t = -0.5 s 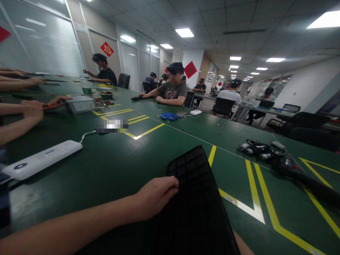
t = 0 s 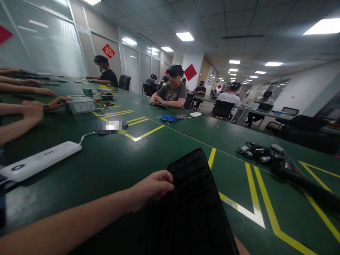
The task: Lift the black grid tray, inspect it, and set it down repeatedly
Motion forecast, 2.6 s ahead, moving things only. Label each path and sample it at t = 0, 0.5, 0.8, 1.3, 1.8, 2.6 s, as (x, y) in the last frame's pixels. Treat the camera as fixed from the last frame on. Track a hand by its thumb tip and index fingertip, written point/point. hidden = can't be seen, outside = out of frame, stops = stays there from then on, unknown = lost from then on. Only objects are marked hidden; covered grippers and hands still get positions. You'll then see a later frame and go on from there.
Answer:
black grid tray: hidden (182, 182) (138, 147) (135, 148) stops
left hand: (174, 191)/(173, 185) (165, 180)/(162, 171) (140, 149)/(131, 151) (157, 174)/(172, 166) (178, 236)/(193, 211) (148, 151)/(149, 152)

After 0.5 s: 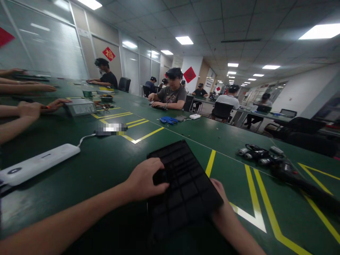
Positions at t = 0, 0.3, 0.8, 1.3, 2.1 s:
black grid tray: (182, 186) (138, 149) (134, 151) stops
left hand: (165, 183)/(161, 174) (139, 152)/(130, 153) (156, 177)/(171, 169) (177, 242)/(193, 215) (147, 153)/(149, 155)
right hand: (206, 191)/(201, 178) (219, 187)/(218, 176) (183, 208)/(184, 186) (216, 187)/(218, 175) (218, 188)/(220, 177)

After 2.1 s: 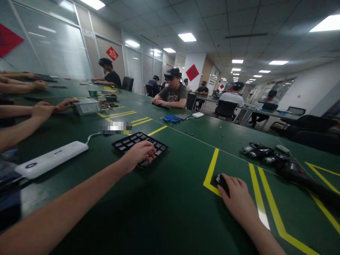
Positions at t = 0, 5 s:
black grid tray: (140, 149) (189, 188)
left hand: (152, 151)/(153, 152) (168, 184)/(168, 174)

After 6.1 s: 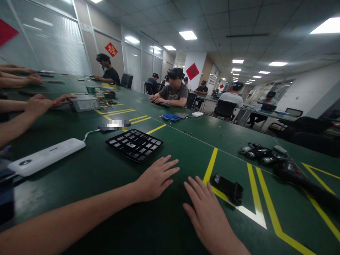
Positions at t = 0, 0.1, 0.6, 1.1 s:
left hand: (170, 184)/(182, 174) (175, 205)/(190, 186) (170, 192)/(175, 183) (144, 146)/(146, 147)
right hand: (188, 204)/(186, 184) (204, 189)/(204, 173) (220, 182)/(223, 176) (221, 183)/(223, 177)

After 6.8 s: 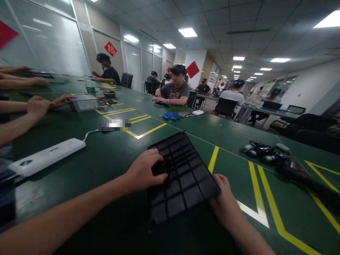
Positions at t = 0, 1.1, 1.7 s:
black grid tray: (180, 177) (141, 148) (141, 148)
black plastic stand neck: hidden (235, 188) (226, 183)
left hand: (163, 175)/(162, 165) (172, 190)/(183, 178) (153, 185)/(164, 174)
right hand: (209, 187)/(207, 173) (201, 190)/(201, 174) (222, 184)/(223, 174)

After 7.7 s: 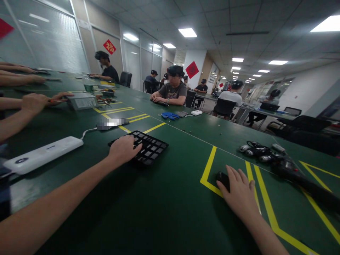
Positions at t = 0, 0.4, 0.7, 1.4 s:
left hand: (143, 144)/(137, 145) (165, 184)/(176, 184) (170, 183)/(174, 182) (166, 182)/(169, 177)
right hand: (219, 180)/(226, 166) (180, 205)/(180, 185) (181, 205)/(180, 186) (225, 179)/(225, 173)

